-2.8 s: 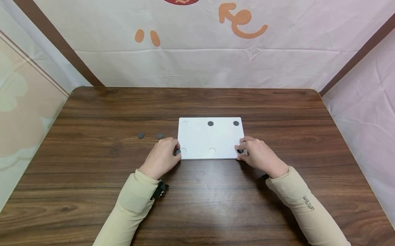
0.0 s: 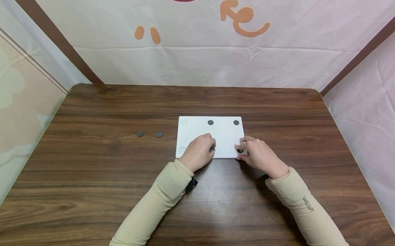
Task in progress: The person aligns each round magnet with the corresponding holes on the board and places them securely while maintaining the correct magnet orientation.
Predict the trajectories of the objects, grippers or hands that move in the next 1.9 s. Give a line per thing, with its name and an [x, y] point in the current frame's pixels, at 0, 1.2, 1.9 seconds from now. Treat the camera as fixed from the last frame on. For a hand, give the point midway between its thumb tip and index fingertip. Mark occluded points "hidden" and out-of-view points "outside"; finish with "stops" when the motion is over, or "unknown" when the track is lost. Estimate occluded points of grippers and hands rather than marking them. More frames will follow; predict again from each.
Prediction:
left hand: [204, 148] [188, 147] [165, 138]

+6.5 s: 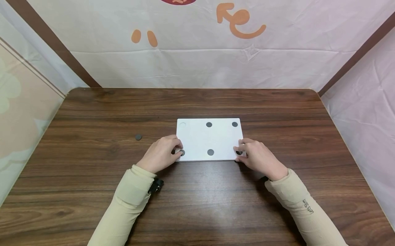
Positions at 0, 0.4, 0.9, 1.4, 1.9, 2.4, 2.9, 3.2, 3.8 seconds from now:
round dark gray magnet: [138, 137] [138, 137] hidden hidden hidden [138, 137] [139, 137] [141, 136] [149, 133]
left hand: [174, 152] [166, 147] [154, 140] [143, 137] [136, 137] [134, 136] [133, 137] [135, 136] [144, 132]

